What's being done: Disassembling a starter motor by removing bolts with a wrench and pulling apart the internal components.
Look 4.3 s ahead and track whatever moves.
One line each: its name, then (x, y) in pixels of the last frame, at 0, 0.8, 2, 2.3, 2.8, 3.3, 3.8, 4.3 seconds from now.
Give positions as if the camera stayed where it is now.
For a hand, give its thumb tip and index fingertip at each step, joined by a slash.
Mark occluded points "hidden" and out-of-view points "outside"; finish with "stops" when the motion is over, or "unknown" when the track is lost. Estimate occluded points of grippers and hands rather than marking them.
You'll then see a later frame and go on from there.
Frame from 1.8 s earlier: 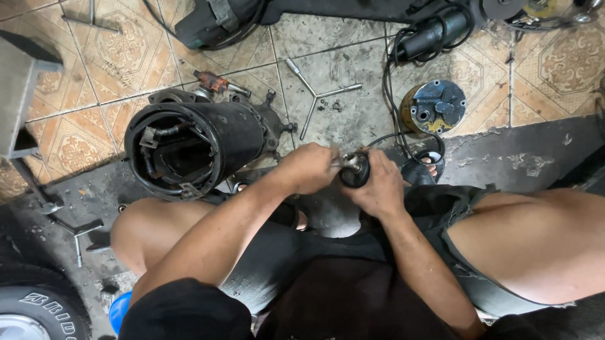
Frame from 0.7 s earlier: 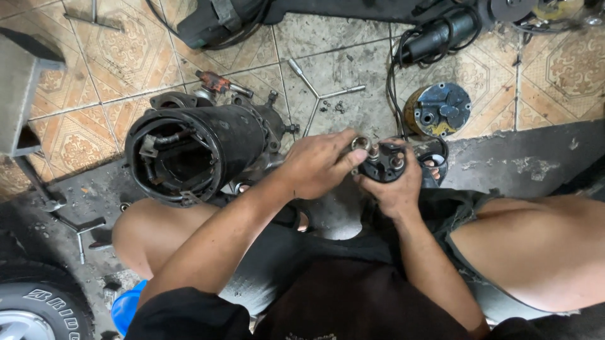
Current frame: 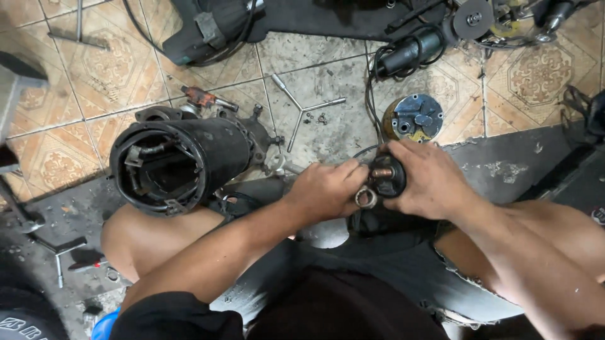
black solenoid cap with copper terminals: (388, 176) (369, 145) (366, 149) (369, 158) (367, 155) (368, 152) (369, 157) (362, 155)
combination wrench: (326, 183) (343, 151) (342, 156) (302, 163) (339, 175) (338, 156) (345, 175) (335, 165)
left hand: (366, 192)/(366, 168) (351, 154)/(346, 144) (354, 158)/(346, 140) (336, 184)/(340, 160) (346, 178)/(343, 156) (353, 148)/(343, 165) (345, 178)/(344, 160) (349, 158)/(352, 128)
right hand: (385, 206)/(383, 155) (379, 158)/(363, 118) (367, 168)/(367, 128) (365, 186)/(361, 143) (364, 184)/(362, 138) (356, 180)/(366, 134) (363, 187)/(364, 141) (360, 180)/(367, 134)

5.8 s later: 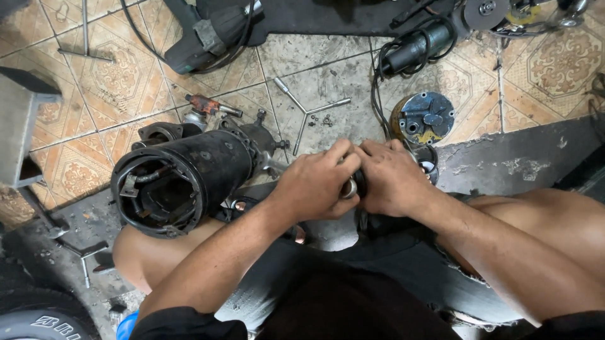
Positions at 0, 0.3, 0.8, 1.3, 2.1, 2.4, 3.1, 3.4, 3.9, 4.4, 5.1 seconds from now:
black solenoid cap with copper terminals: (360, 179) (358, 164) (385, 122) (383, 122) (387, 116) (383, 125) (379, 200) (361, 198) (409, 155) (421, 154) (407, 163)
cylindrical metal solenoid body: hidden hidden hidden hidden hidden (359, 166) (324, 184) (332, 171) hidden hidden (386, 131)
combination wrench: (346, 188) (312, 158) (330, 182) (307, 154) (306, 156) (319, 163) (335, 131) (353, 122) (252, 198) (320, 218) (335, 192)
left hand: (353, 193)/(348, 164) (344, 152)/(329, 131) (327, 195)/(324, 199) (313, 180)/(306, 158) (318, 153)/(315, 143) (334, 167)/(332, 154) (322, 216)/(341, 156) (321, 177)/(339, 159) (274, 209)/(278, 193) (297, 235)/(300, 203) (308, 224)/(308, 197)
right hand: (360, 205)/(359, 163) (353, 197)/(361, 155) (354, 150)/(381, 99) (360, 150)/(385, 94) (359, 146)/(384, 90) (352, 166)/(362, 108) (346, 255)/(344, 174) (328, 224)/(338, 165) (371, 166)/(406, 114) (384, 163)/(433, 118) (370, 174)/(411, 123)

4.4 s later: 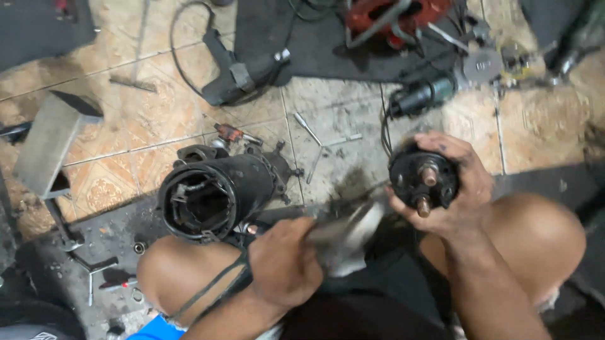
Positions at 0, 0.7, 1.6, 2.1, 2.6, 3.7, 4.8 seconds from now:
black solenoid cap with copper terminals: (425, 179) (413, 187) (417, 190) (356, 181) (357, 197) (363, 175) (402, 157)
cylindrical metal solenoid body: hidden (394, 158) (377, 169) hidden hidden (347, 205) hidden
combination wrench: (331, 234) (346, 211) (308, 179) (342, 153) (355, 157) hidden (342, 189)
left hand: (308, 250)/(313, 219) (317, 241)/(320, 214) (305, 201)/(309, 186) (371, 201)/(353, 170) (359, 240)/(362, 194) (370, 228)/(355, 195) (334, 212)/(330, 194)
right hand: (391, 187)/(436, 149) (378, 196)/(417, 152) (385, 208)/(421, 157) (331, 203)/(362, 155) (338, 237)/(346, 171) (340, 192)/(366, 165) (374, 166)/(414, 135)

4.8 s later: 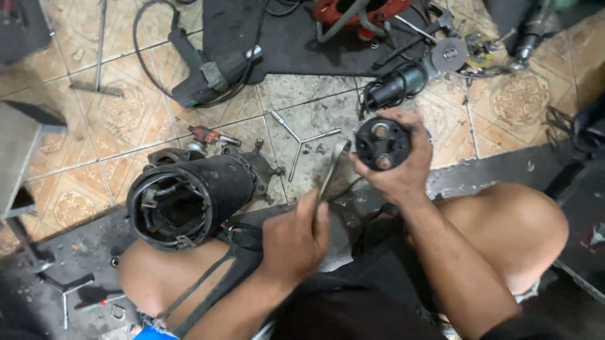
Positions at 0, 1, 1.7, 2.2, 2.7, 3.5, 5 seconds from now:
black solenoid cap with copper terminals: (382, 144) (402, 142) (425, 173) (431, 174) (455, 120) (342, 122) (341, 122)
cylindrical metal solenoid body: hidden hidden (397, 148) (412, 146) hidden hidden hidden
combination wrench: (327, 181) (305, 146) hidden hidden (316, 159) stops
T-handle socket wrench: (416, 28) (416, 28) (416, 28) (459, 2) outside (295, 212) (275, 216)
left hand: (320, 204)/(314, 187) (315, 155)/(313, 162) (403, 38)/(406, 27) (437, 14)/(435, 10) outside (231, 255)/(224, 230) (245, 264)/(234, 240)
right hand: (356, 156)/(392, 121) (365, 147)/(412, 120) (389, 180)/(443, 143) (392, 179)/(445, 146) (419, 132)/(467, 91) (312, 144)/(347, 93) (318, 146)/(347, 93)

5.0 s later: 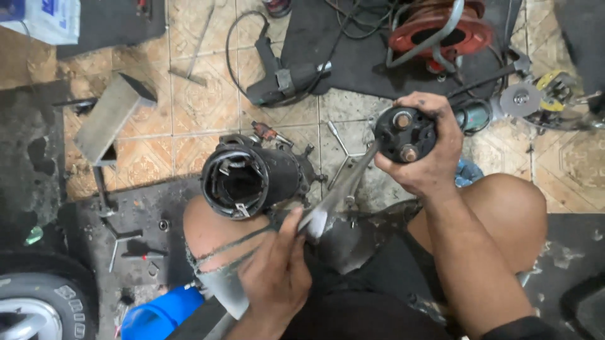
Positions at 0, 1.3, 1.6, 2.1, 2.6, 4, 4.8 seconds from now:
black solenoid cap with copper terminals: (406, 134) (396, 138) (396, 138) (428, 127) (422, 133) (403, 190) (421, 204)
cylindrical metal solenoid body: hidden hidden hidden (385, 160) (381, 171) (364, 195) (364, 207)
T-handle socket wrench: (338, 194) (338, 246) (335, 244) (337, 164) hidden (383, 184) (383, 184)
left hand: (298, 236)/(297, 210) (304, 260)/(294, 231) (317, 242)/(309, 214) (336, 191)/(338, 190) (364, 182)/(361, 143) (366, 220)/(372, 173) (362, 220)/(375, 188)
right hand: (380, 152)/(417, 110) (364, 149)/(406, 107) (366, 152)/(404, 109) (389, 146)/(417, 107) (412, 148)/(400, 118) (403, 230)/(398, 166) (412, 234)/(407, 183)

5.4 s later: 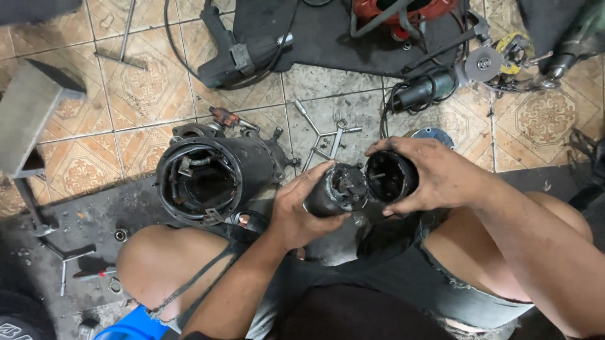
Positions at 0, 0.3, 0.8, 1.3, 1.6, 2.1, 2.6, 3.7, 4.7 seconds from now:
black solenoid cap with copper terminals: (391, 176) (401, 169) (408, 169) (404, 172) (401, 172) (408, 171) (402, 161) (350, 151) (350, 151)
cylindrical metal solenoid body: (336, 191) (338, 195) (319, 184) (317, 180) (319, 179) (321, 178) (318, 177) (322, 191) (347, 226)
left hand: (348, 213)/(335, 163) (354, 219)/(336, 168) (344, 215)/(316, 160) (342, 211)/(313, 160) (338, 210)/(309, 157) (338, 209)/(310, 156) (336, 206)/(304, 154) (345, 221)/(317, 161) (357, 269)/(352, 188)
right hand: (385, 216)/(376, 157) (393, 212)/(389, 146) (398, 212)/(394, 138) (394, 216)/(388, 141) (394, 217)/(386, 146) (404, 221)/(392, 139) (398, 208)/(381, 133) (367, 138)/(374, 95) (388, 268)/(373, 187)

